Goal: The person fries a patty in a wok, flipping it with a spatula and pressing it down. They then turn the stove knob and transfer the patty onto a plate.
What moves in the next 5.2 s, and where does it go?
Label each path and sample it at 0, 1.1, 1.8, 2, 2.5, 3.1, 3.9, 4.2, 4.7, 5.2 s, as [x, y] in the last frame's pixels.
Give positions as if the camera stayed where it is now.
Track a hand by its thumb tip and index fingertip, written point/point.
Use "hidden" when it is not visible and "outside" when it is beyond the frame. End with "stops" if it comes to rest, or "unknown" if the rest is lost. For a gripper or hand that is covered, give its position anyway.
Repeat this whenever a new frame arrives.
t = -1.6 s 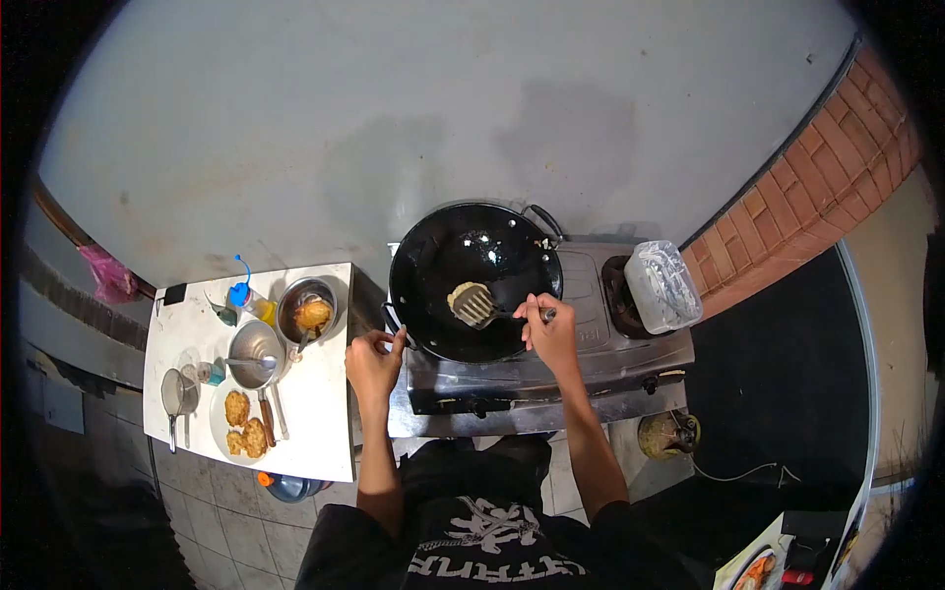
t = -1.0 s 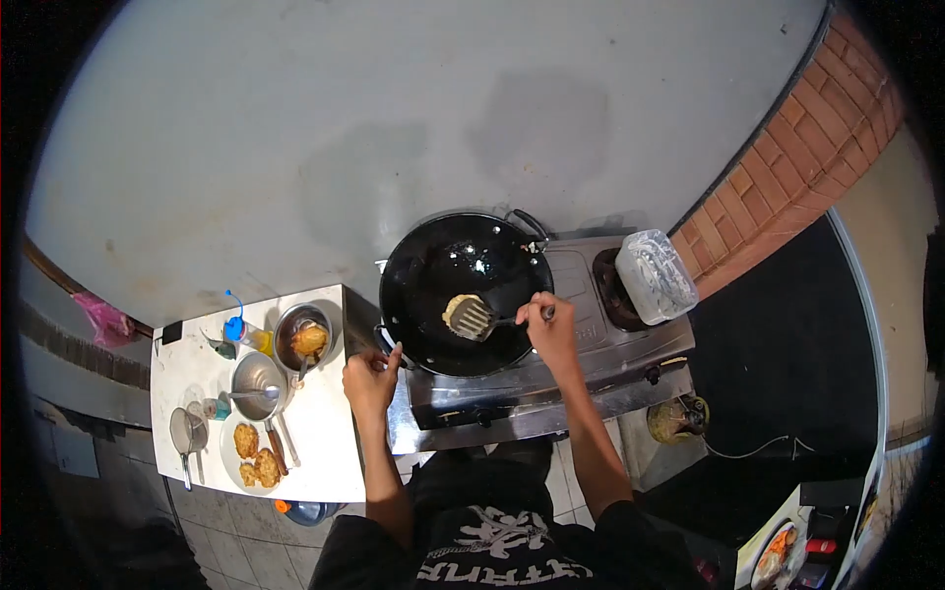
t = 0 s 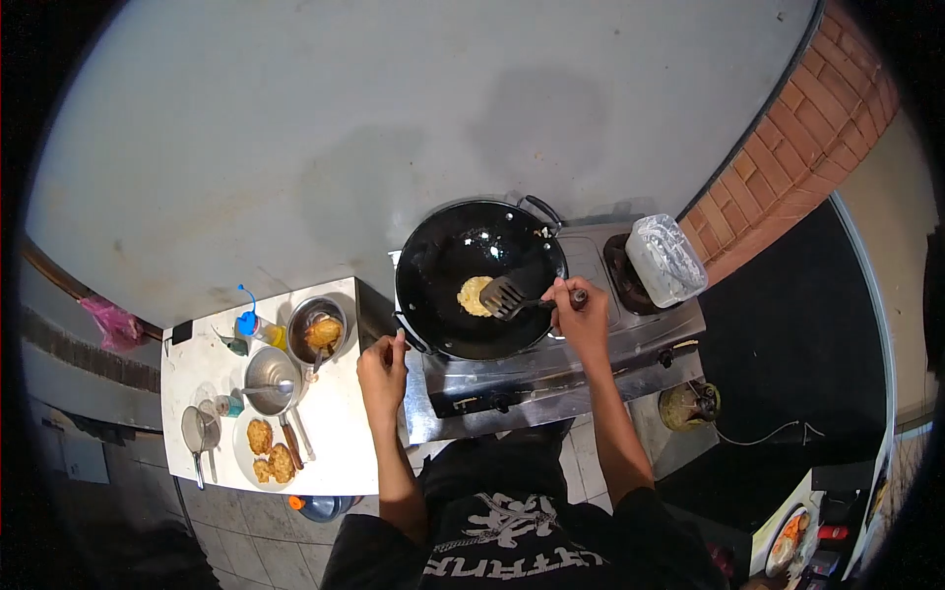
slotted spatula: [529, 302] [507, 296] [508, 298] [508, 298] [518, 292] [509, 300] [508, 297] [508, 296] [525, 278] [512, 286]
right hand: [556, 278]/[552, 301] [532, 276]/[530, 296] [529, 277]/[529, 296] [529, 277]/[529, 297] [550, 271]/[543, 289] [530, 286]/[524, 304] [540, 281]/[530, 300] [538, 279]/[530, 296] [547, 261]/[542, 280] [524, 263]/[532, 277]

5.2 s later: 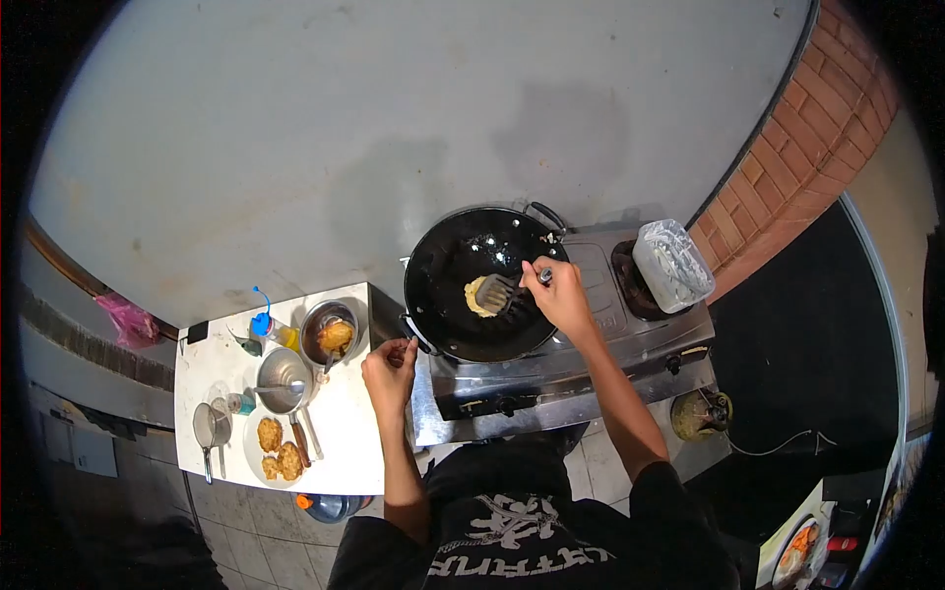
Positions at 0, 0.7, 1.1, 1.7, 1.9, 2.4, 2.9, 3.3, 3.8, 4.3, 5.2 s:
slotted spatula: [514, 289] [514, 296] [516, 296] [536, 263] [536, 271] [522, 294] [518, 304] [514, 315] [516, 322] [527, 311] [528, 310]
black stove knob: [470, 409] [470, 409] [470, 409] [470, 409] [470, 409] [470, 409] [470, 409] [470, 409] [493, 417] stops
left hand: [414, 341]/[405, 346] [411, 339]/[404, 345] [416, 344]/[409, 351] [430, 375]/[422, 379] [443, 382]/[435, 383] [501, 416]/[489, 418] [519, 418]/[505, 414] [530, 442]/[517, 439] [505, 419]/[492, 416] stops
right hand: [525, 266]/[533, 280] [536, 281]/[536, 297] [533, 288]/[535, 302] [544, 257]/[548, 258] [543, 265]/[546, 264] [538, 285]/[537, 287] [534, 295]/[536, 293] [539, 290]/[540, 291] [532, 298]/[540, 300] stops

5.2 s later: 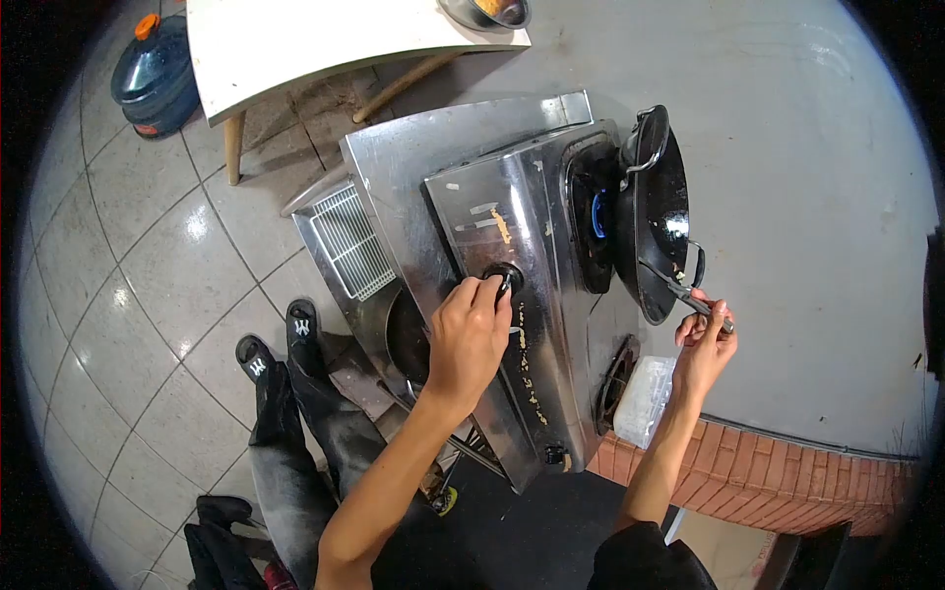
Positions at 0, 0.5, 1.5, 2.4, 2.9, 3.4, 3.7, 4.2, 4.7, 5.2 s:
slotted spatula: [678, 288] [679, 288] [693, 287] [703, 286] [741, 301] [714, 289] [705, 283] [701, 284] [703, 282] [732, 299]
left hand: [507, 297]/[502, 281] [505, 296]/[499, 282] [571, 264]/[544, 239] [677, 149]/[669, 125] [677, 150]/[684, 120] [671, 145]/[671, 117] [670, 135]/[673, 111] [658, 128]/[661, 103] [676, 127]/[676, 109] [661, 126]/[659, 107]
right hand: [726, 301]/[708, 304] [725, 301]/[707, 304] [729, 329]/[721, 325] [698, 306]/[701, 308] [738, 321]/[738, 318] [710, 303]/[710, 302] [705, 295]/[703, 296] [701, 297]/[698, 301] [701, 294]/[701, 297] [729, 312]/[729, 314]

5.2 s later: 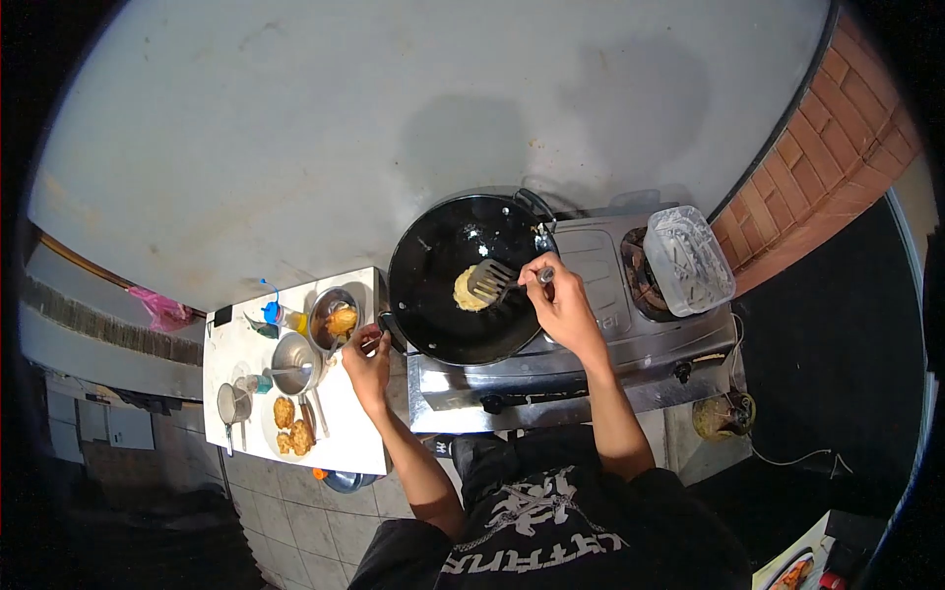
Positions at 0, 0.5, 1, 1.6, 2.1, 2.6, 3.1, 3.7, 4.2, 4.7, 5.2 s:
slotted spatula: [511, 282] [515, 288] [515, 281] [496, 282] [492, 301] [492, 300] [497, 296] [509, 271] [488, 290] [496, 290] [492, 296]
pale yellow patty: [472, 289] [472, 289] [472, 289] [472, 289] [472, 289] [472, 289] [472, 289] [472, 289] [439, 290] [460, 292] [456, 292]
right hand: [527, 279]/[532, 276] [522, 289]/[527, 281] [529, 270]/[533, 271] [508, 274]/[512, 269] [508, 299]/[510, 298] [508, 299]/[513, 296] [522, 291]/[520, 294] [515, 267]/[515, 256] [498, 248]/[500, 249] [503, 266]/[506, 262] [497, 263]/[504, 264]

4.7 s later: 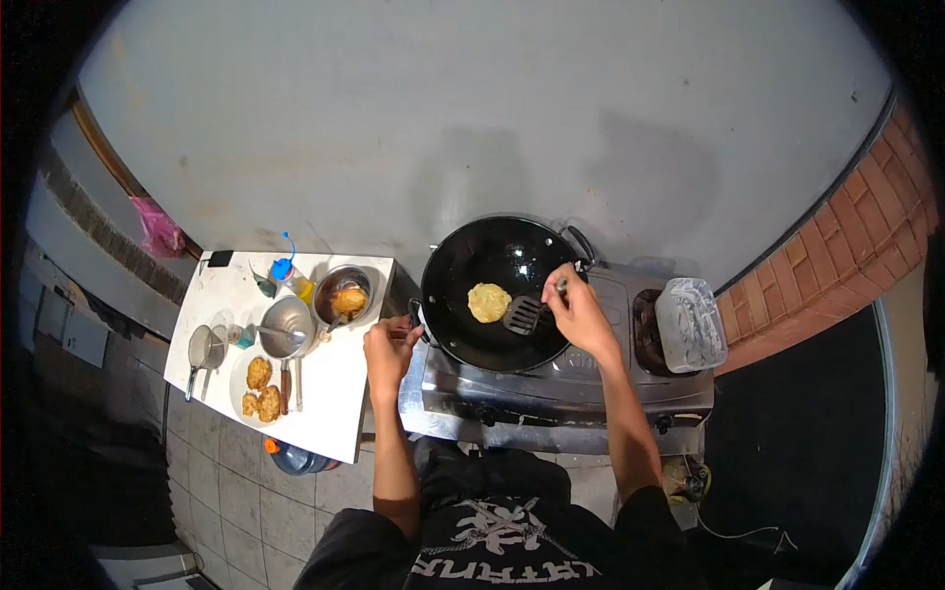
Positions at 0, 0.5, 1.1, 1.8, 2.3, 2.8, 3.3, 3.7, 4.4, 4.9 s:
pale yellow patty: [489, 302] [486, 301] [495, 297] [505, 299] [488, 302] [481, 306] [479, 302] [484, 303] [473, 302] [473, 291]
right hand: [551, 286]/[554, 284] [547, 282]/[552, 284] [549, 296]/[554, 300] [561, 301]/[566, 301] [549, 279]/[553, 279] [545, 286]/[549, 285] [547, 288]/[552, 290] [553, 286]/[557, 289] [547, 301]/[546, 306] [546, 300]/[545, 301]

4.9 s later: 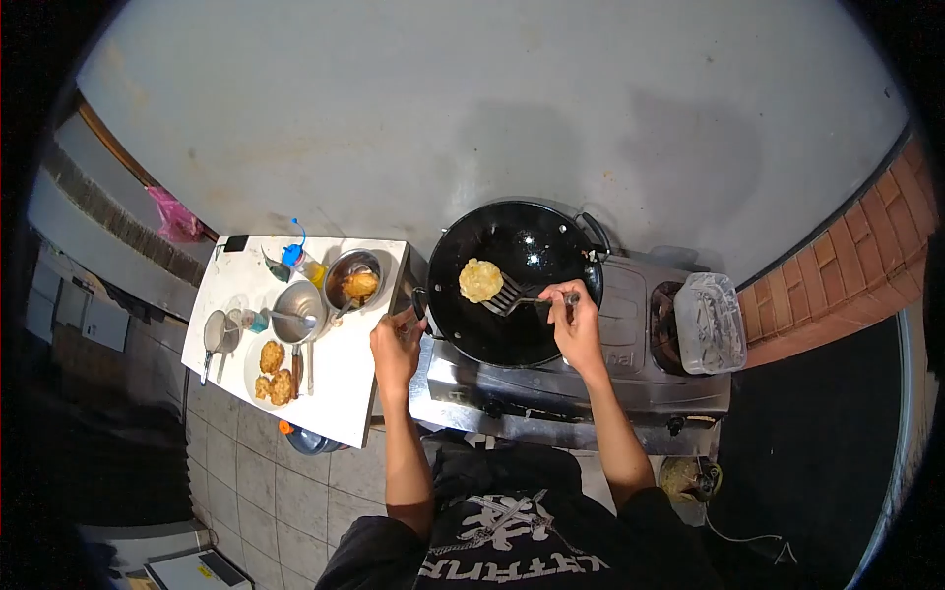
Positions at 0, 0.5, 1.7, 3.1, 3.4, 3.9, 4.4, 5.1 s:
slotted spatula: [529, 299] [510, 254] [537, 305] [532, 308] [530, 309] [524, 306] [522, 311] [526, 313]
pale yellow patty: [480, 280] [494, 261] [507, 296] stops
right hand: [554, 293]/[553, 295] [514, 243]/[523, 241] [561, 302]/[563, 303] [555, 310]/[556, 310] [552, 313]/[555, 312] [547, 311]/[548, 310] [546, 317]/[546, 318] [546, 323]/[549, 323]

